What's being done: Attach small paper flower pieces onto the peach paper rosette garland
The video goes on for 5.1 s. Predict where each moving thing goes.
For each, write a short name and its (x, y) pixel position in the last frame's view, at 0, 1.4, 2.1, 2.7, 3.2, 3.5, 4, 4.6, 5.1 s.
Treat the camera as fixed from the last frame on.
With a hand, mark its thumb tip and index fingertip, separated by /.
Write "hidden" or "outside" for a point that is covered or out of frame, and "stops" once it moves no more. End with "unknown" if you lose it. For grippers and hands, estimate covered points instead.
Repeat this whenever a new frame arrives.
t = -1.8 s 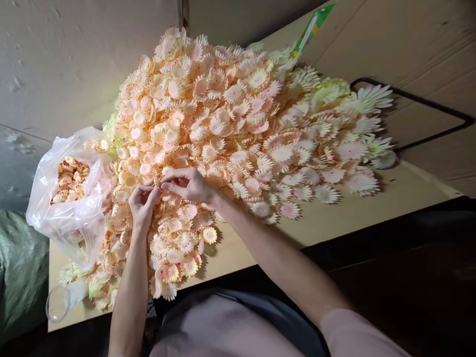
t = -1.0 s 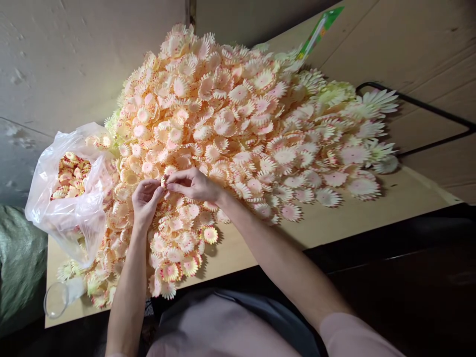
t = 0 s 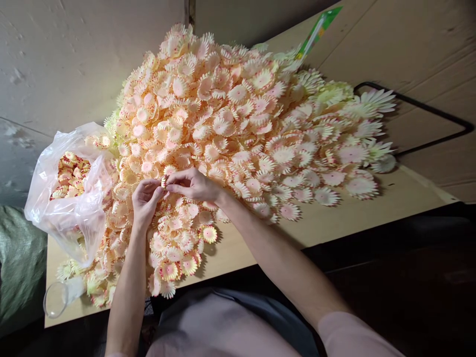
small peach paper flower piece: (164, 181) (166, 182) (165, 183) (163, 183) (168, 178) (167, 181) (163, 183) (156, 188) (157, 177)
left hand: (162, 189)/(158, 184) (164, 190)/(160, 185) (156, 185)/(158, 186) (155, 185)/(156, 185) (146, 182)/(150, 185) (160, 189)/(158, 182) (155, 183)/(156, 186) (142, 182)/(144, 187) (150, 181)/(143, 175)
right hand: (166, 191)/(164, 191) (167, 190)/(166, 191) (171, 186)/(173, 189) (169, 186)/(171, 189) (169, 182)/(175, 182) (168, 185)/(171, 185) (170, 182)/(178, 184) (164, 200)/(169, 205) (160, 180)/(170, 167)

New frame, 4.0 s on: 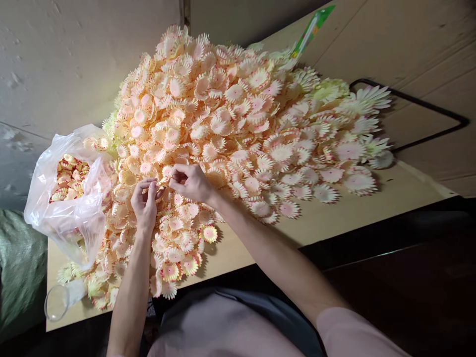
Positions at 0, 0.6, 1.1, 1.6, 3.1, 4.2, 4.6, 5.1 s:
left hand: (154, 184)/(156, 187) (142, 183)/(144, 188) (150, 182)/(143, 176) (152, 186)/(146, 181) (160, 188)/(156, 186) (161, 188)/(157, 187) (160, 190)/(144, 182) (159, 190)/(149, 186)
right hand: (170, 182)/(178, 185) (163, 201)/(169, 205) (159, 180)/(169, 168) (161, 186)/(166, 176) (164, 195)/(168, 183) (166, 194)/(172, 182) (166, 192)/(170, 180) (166, 192)/(167, 180)

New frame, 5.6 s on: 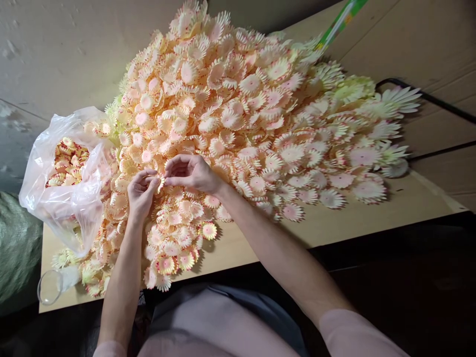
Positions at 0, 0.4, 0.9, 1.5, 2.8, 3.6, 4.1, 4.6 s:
left hand: (159, 179)/(155, 174) (157, 176)/(155, 178) (135, 171)/(140, 168) (139, 174)/(123, 161) (150, 177)/(141, 168) (154, 179)/(149, 173) (154, 178)/(149, 169) (157, 182)/(151, 168)
right hand: (167, 185)/(167, 172) (165, 184)/(169, 175) (187, 145)/(192, 147) (161, 241)/(155, 234) (208, 228)/(209, 232) (162, 173)/(156, 168) (162, 175)/(158, 171) (159, 175)/(158, 173)

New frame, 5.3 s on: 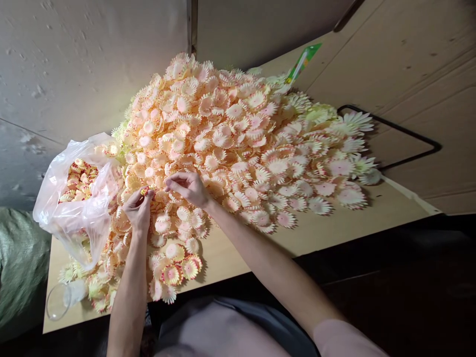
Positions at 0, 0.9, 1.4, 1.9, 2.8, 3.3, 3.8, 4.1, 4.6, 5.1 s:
small yellow-red paper flower piece: (145, 191) (159, 191) (159, 188) (162, 193) (167, 196) (166, 196) (166, 197) (166, 198) (167, 196) (156, 194)
left hand: (151, 191)/(150, 189) (159, 196)/(154, 188) (166, 199)/(157, 182) (168, 200)/(160, 186) (171, 204)/(165, 188) (171, 204)/(163, 188) (171, 205)/(164, 189) (171, 205)/(164, 189) (173, 204)/(166, 189) (165, 201)/(156, 188)
right hand: (165, 187)/(165, 187) (163, 196)/(164, 190) (169, 185)/(168, 185) (169, 188)/(169, 184) (172, 195)/(170, 187) (172, 193)/(173, 185) (171, 196)/(173, 187) (172, 196)/(173, 188) (172, 194)/(174, 186) (174, 189)/(179, 181)

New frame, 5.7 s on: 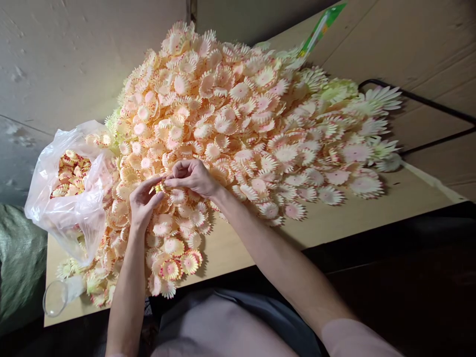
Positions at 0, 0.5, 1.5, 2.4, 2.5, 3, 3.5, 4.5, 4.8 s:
left hand: (165, 194)/(160, 179) (157, 188)/(151, 184) (150, 188)/(148, 188) (150, 184)/(152, 189) (151, 184)/(152, 188) (158, 188)/(160, 186) (155, 187)/(157, 185) (163, 191)/(160, 189) (161, 190)/(154, 174)
right hand: (168, 187)/(176, 179) (165, 186)/(174, 181) (170, 178)/(179, 173) (167, 179)/(175, 175) (168, 179)/(175, 173) (159, 190)/(164, 184) (168, 180)/(170, 181) (165, 179)/(164, 179) (169, 177)/(165, 185)

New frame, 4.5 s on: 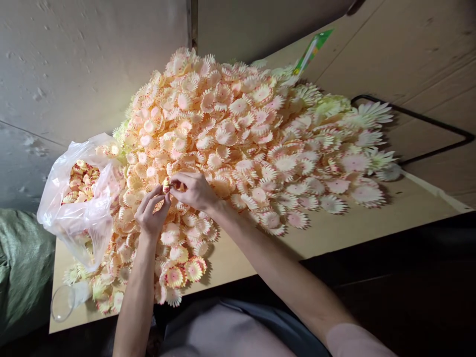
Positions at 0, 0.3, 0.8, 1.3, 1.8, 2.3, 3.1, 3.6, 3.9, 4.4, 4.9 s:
small yellow-red paper flower piece: (167, 185) (165, 186) (157, 186) (158, 186) (153, 185) (144, 185) (143, 187) (154, 189) (153, 186) (163, 170) (163, 171)
red-edged yellow paper rosette: (195, 269) (195, 269) (195, 269) (195, 269) (195, 269) (198, 269) (196, 246) (195, 233) stops
left hand: (168, 198)/(166, 196) (166, 197)/(159, 182) (161, 194)/(156, 183) (152, 190)/(150, 185) (149, 188)/(146, 183) (134, 188)/(136, 185) (137, 193)/(137, 183) (159, 197)/(151, 182) (156, 193)/(149, 180) (165, 176)/(159, 165) (168, 176)/(161, 167)
right hand: (171, 187)/(170, 187) (174, 185)/(170, 193) (163, 186)/(165, 195) (161, 177)/(165, 181) (194, 144)/(198, 125) (168, 327)/(152, 303) (171, 222)/(162, 214) (154, 179)/(155, 176) (157, 173)/(160, 171) (167, 162)/(168, 161) (162, 165)/(173, 158)

